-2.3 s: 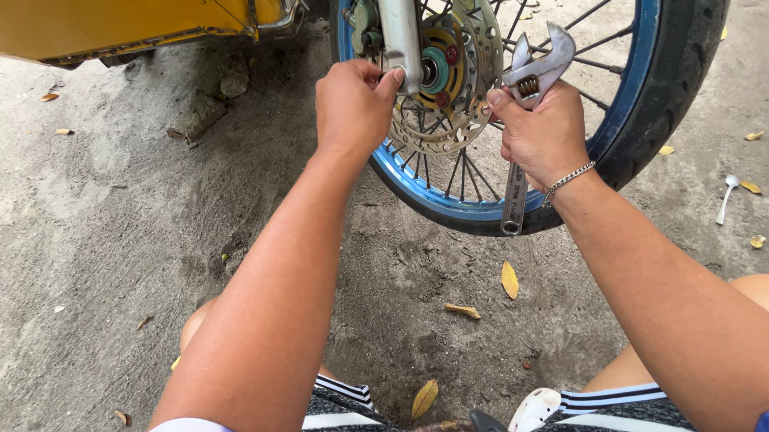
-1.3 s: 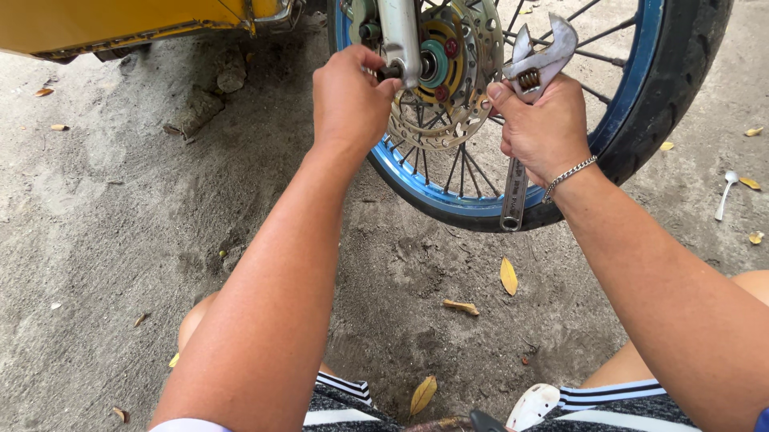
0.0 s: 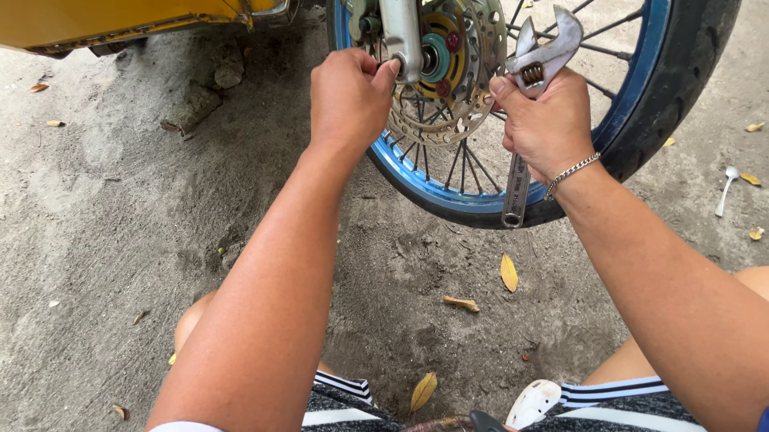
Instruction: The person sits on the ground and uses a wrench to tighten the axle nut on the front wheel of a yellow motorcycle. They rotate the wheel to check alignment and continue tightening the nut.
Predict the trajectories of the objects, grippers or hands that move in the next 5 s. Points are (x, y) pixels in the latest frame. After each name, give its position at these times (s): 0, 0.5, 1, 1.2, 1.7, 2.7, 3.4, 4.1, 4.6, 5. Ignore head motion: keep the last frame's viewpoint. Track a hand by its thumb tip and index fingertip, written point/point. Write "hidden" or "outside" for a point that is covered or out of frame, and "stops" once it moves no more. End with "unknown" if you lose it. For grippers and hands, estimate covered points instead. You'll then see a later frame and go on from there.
left hand: (395, 68)/(380, 78) (396, 63)/(378, 73) (390, 55)/(382, 59) (391, 56)/(380, 55) (395, 59)/(384, 64) (396, 62)/(381, 58) (391, 55)/(380, 63) (395, 61)/(384, 71) (396, 59)/(385, 79) (397, 61)/(385, 66)

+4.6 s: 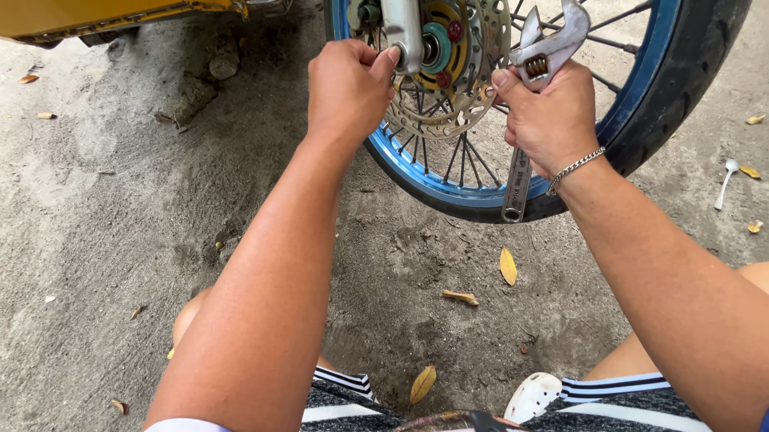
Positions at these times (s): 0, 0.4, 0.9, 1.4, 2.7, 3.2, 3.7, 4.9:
left hand: (395, 54)/(384, 74) (396, 56)/(384, 60) (395, 54)/(378, 61) (397, 57)/(377, 51) (397, 59)/(380, 55) stops

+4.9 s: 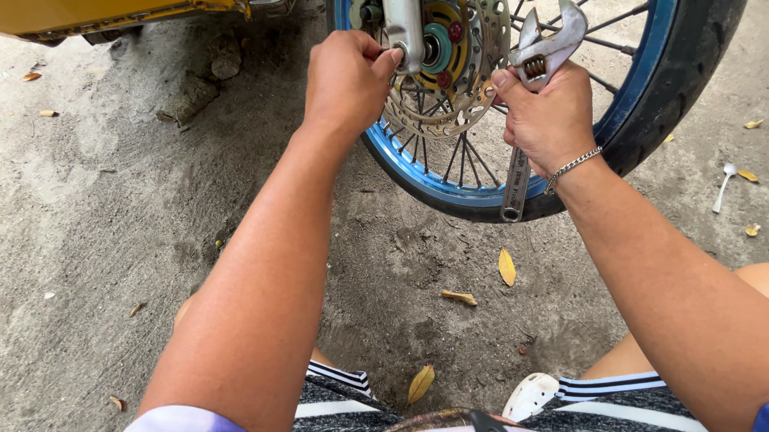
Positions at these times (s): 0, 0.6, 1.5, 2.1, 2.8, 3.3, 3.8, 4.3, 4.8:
right hand: (495, 71)/(503, 85) (494, 71)/(499, 86) (494, 71)/(499, 84) (496, 79)/(521, 10) (495, 88)/(507, 11) stops

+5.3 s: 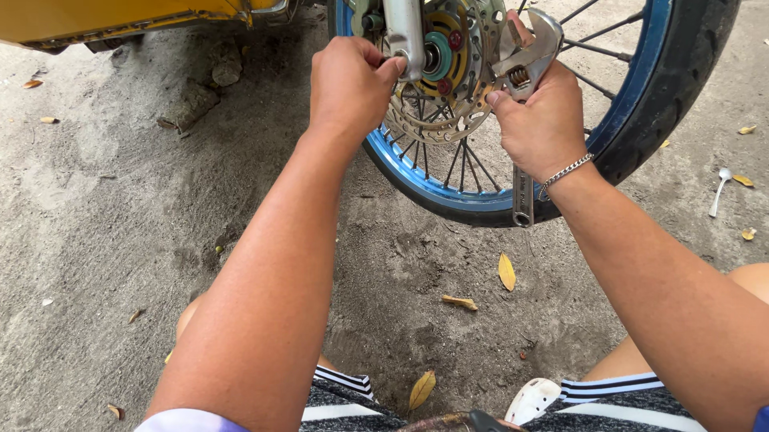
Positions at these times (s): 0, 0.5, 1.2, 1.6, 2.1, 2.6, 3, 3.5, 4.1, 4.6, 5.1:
left hand: (402, 64)/(384, 66) (403, 59)/(379, 51) (400, 63)/(382, 73) (402, 64)/(382, 59) (400, 64)/(381, 74) (400, 68)/(383, 70) (402, 66)/(383, 70) (401, 60)/(383, 57) (403, 61)/(381, 56) (400, 62)/(380, 73) (400, 68)/(383, 71)
right hand: (491, 91)/(504, 17) (489, 94)/(504, 20) (490, 90)/(493, 70) (491, 92)/(505, 22) (491, 89)/(495, 72) (492, 92)/(498, 64) (491, 90)/(497, 53) (491, 89)/(495, 64) (492, 88)/(497, 72) (491, 90)/(495, 67) (489, 95)/(493, 77)

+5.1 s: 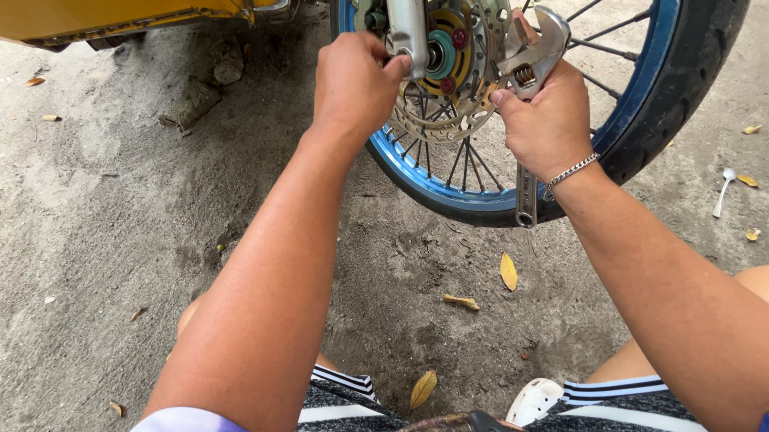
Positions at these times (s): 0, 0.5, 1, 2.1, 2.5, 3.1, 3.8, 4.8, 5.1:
silver adjustable wrench: (525, 95) (527, 91) (529, 90) (530, 88) (531, 90) (536, 92) stops
dark axle nut: (395, 58) (394, 56) (397, 56) (395, 53) (395, 54) (408, 55) (409, 57) (414, 57) (415, 58)
left hand: (403, 63)/(386, 66) (407, 54)/(384, 45) (407, 56)/(385, 51) (409, 49)/(387, 47) (412, 51)/(385, 46) (408, 56)/(394, 61) (410, 48)/(401, 66) (413, 45)/(402, 65) (417, 54)/(404, 66)
right hand: (494, 91)/(499, 73) (497, 88)/(502, 69) (497, 86)/(503, 71) (499, 85)/(504, 72) (500, 86)/(505, 67) (508, 88)/(518, 39) (511, 90)/(531, 25) (514, 93)/(517, 78) (510, 92)/(513, 80)

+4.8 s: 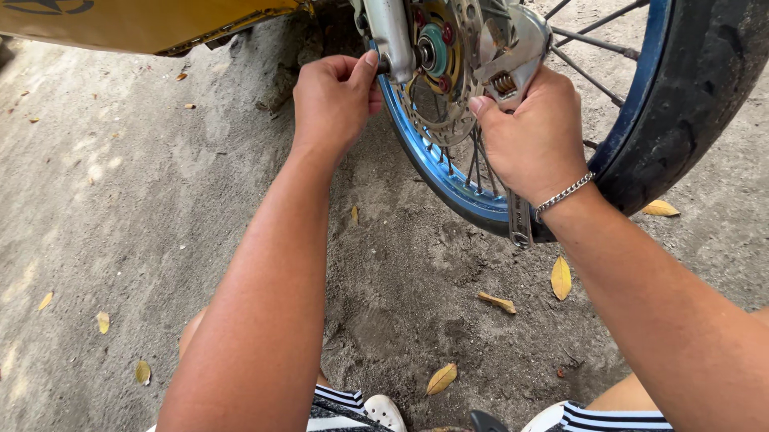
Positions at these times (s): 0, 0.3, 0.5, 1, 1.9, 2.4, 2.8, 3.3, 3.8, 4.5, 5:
left hand: (376, 55)/(374, 74) (378, 64)/(373, 76) (378, 59)/(373, 85) (378, 60)/(372, 75) (381, 62)/(365, 71) (380, 57)/(366, 73) (379, 59)/(369, 80) (380, 59)/(365, 69) (379, 57)/(358, 55) (379, 62)/(365, 71) (378, 60)/(360, 78)
right hand: (473, 101)/(477, 84) (471, 101)/(474, 87) (468, 100)/(472, 90) (465, 96)/(474, 93) (463, 93)/(473, 95) (463, 95)/(475, 89) (465, 95)/(475, 85) (461, 96)/(472, 87) (463, 95)/(473, 87) (461, 95)/(470, 98) (461, 94)/(470, 98)

